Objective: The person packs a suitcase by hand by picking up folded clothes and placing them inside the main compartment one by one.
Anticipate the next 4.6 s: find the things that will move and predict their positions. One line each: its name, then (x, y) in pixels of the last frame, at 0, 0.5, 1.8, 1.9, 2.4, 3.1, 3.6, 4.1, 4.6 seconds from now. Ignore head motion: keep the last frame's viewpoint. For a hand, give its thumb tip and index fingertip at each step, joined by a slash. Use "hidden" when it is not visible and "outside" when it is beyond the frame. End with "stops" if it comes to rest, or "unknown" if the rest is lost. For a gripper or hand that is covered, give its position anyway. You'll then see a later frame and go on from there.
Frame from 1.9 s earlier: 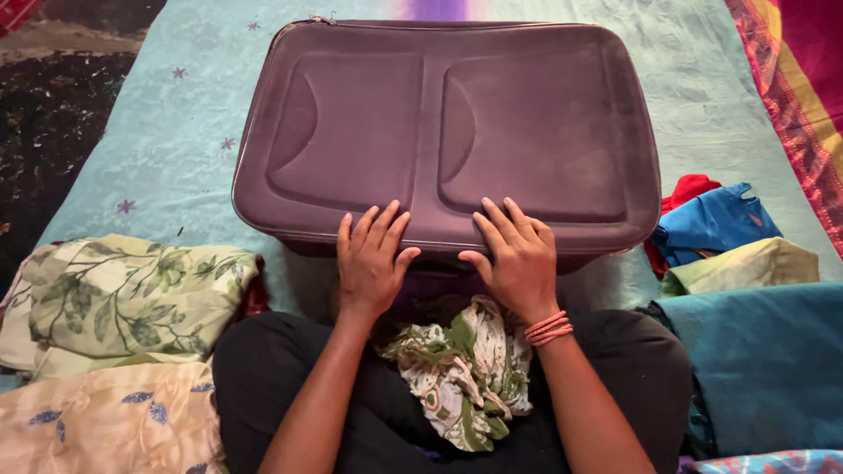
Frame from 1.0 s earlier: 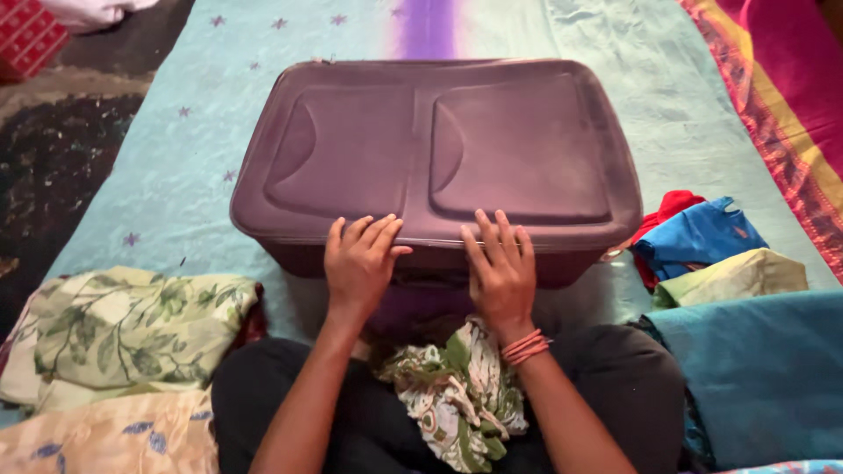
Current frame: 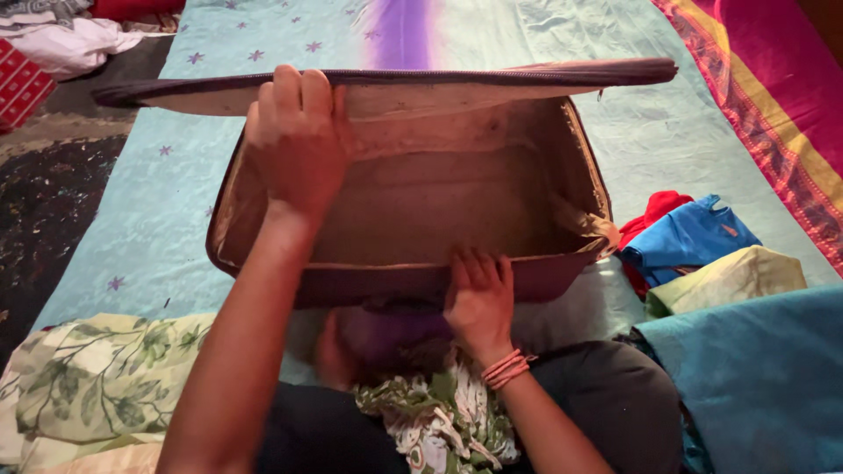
purple suitcase with beige lining: (411, 198) (412, 202) (429, 221) (425, 224) (424, 214) (406, 221) (406, 218) (405, 217) (366, 218)
left hand: (339, 91)/(318, 91) (338, 87)/(320, 74) (390, 73)/(406, 4) (390, 84)/(404, 36) (383, 269)/(380, 237) (421, 301)/(417, 282) (418, 307)/(424, 272) (411, 314)/(420, 278) (422, 304)/(428, 263)
right hand: (457, 280)/(454, 251) (419, 298)/(444, 279) (431, 332)/(457, 319) (433, 332)/(461, 322) (432, 341)/(462, 330) (431, 353)/(448, 328) (434, 348)/(445, 323) (440, 345)/(441, 317) outside/(386, 412)

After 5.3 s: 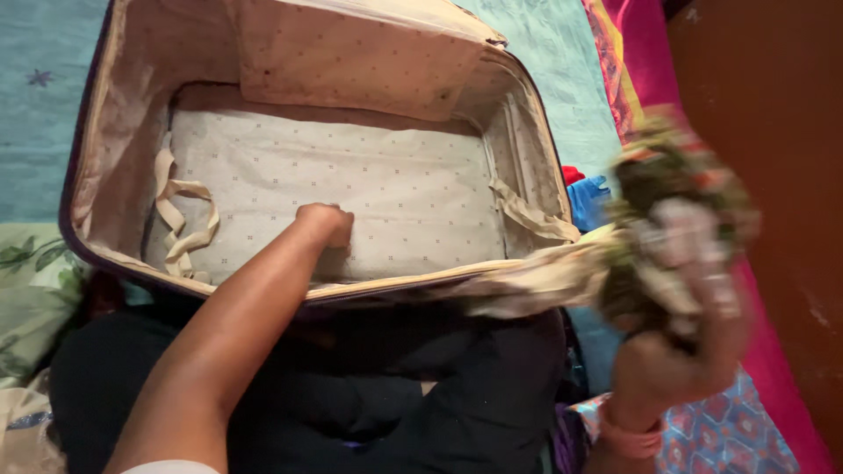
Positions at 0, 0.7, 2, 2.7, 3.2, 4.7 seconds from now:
crumpled green and white patterned cloth: (665, 230) (518, 147) (522, 217) (449, 203) (380, 166) (401, 230)
left hand: (349, 249)/(345, 225) (354, 258)/(345, 223) (354, 254)/(352, 212) (350, 240)/(350, 238) (351, 242)/(349, 239) (358, 233)/(353, 227)
right hand: (669, 294)/(690, 265) (539, 131)/(520, 102) (460, 235)/(473, 243) (471, 177)/(477, 171) (410, 171)/(397, 147) (404, 235)/(397, 223)

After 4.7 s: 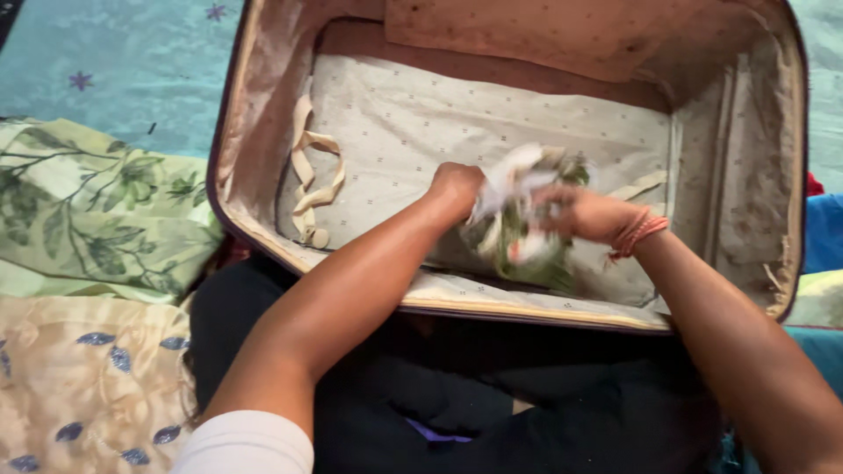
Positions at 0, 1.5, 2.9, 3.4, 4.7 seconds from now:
crumpled green and white patterned cloth: (529, 217) (546, 119) (563, 236) (454, 90) (495, 212)
left hand: (477, 207)/(473, 199) (504, 109)/(526, 97) (515, 250)/(574, 233) (473, 173)/(477, 152) (490, 245)/(491, 238)
right hand: (533, 226)/(527, 208) (620, 187)/(619, 187) (612, 202)/(618, 197) (605, 206)/(622, 197) (598, 209)/(593, 187)

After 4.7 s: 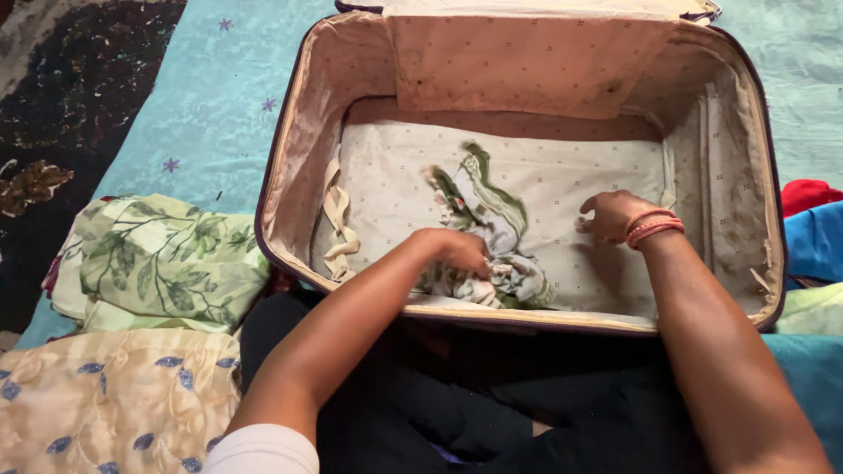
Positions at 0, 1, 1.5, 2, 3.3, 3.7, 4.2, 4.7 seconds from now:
crumpled green and white patterned cloth: (487, 244) (474, 249) (546, 272) outside (473, 383) (488, 383) (525, 423) (525, 423)
left hand: (483, 274)/(488, 268) (482, 281)/(473, 275) (496, 268)/(490, 256) (436, 310)/(468, 290) (436, 357)/(444, 348) (447, 344)/(457, 333) (468, 337)/(477, 322) (553, 460)/(580, 447)
right hand: (588, 233)/(584, 213) (583, 227)/(583, 209) (586, 279)/(601, 260) (595, 291)/(626, 256) (608, 291)/(612, 293) (607, 303)/(609, 317) (593, 363)/(619, 335) outside

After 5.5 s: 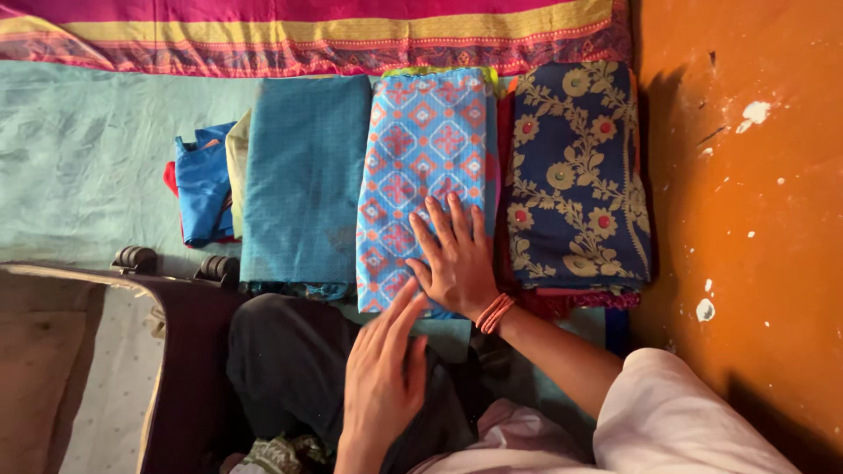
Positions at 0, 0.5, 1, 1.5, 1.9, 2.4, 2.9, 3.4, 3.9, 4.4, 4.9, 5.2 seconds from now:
crumpled green and white patterned cloth: (277, 458) (277, 458) outside outside outside outside (148, 441) outside outside outside outside outside
left hand: (420, 341)/(417, 299) (330, 409)/(324, 379) outside outside outside outside outside outside outside outside outside outside
right hand: (409, 261)/(415, 213) (405, 263)/(411, 221) outside outside outside outside (233, 402)/(190, 388) outside (298, 212)/(278, 199) outside (212, 394)/(167, 386) outside

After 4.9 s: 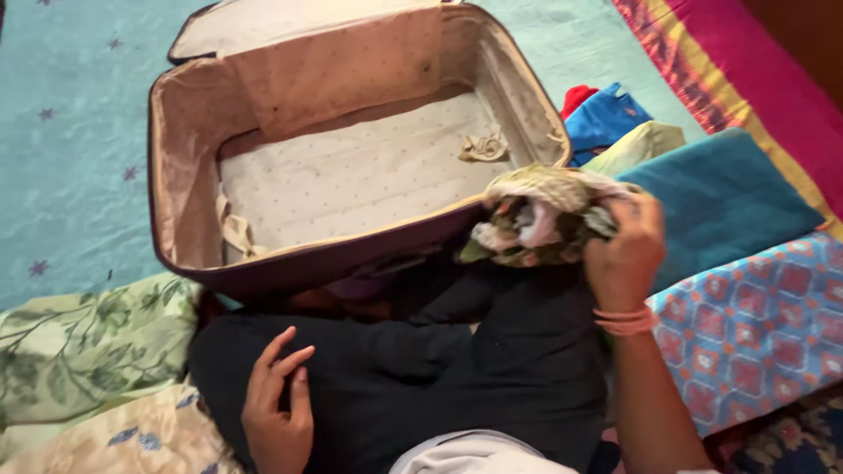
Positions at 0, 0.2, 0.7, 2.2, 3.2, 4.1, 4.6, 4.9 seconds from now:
crumpled green and white patterned cloth: (547, 215) (516, 244) (373, 361) (9, 319) hidden hidden hidden hidden
left hand: (302, 370)/(309, 350) (352, 373)/(341, 340) (402, 368)/(377, 328) (401, 353)/(412, 339) (417, 284)/(418, 288) (760, 409)/(799, 383) (698, 400)/(733, 375) (710, 429)/(758, 423)
right hand: (595, 232)/(593, 199) (524, 297)/(535, 263) (421, 367)/(407, 328) (387, 365)/(382, 360) (430, 314)/(422, 302) (819, 412)/outside (785, 419)/outside (778, 417)/outside

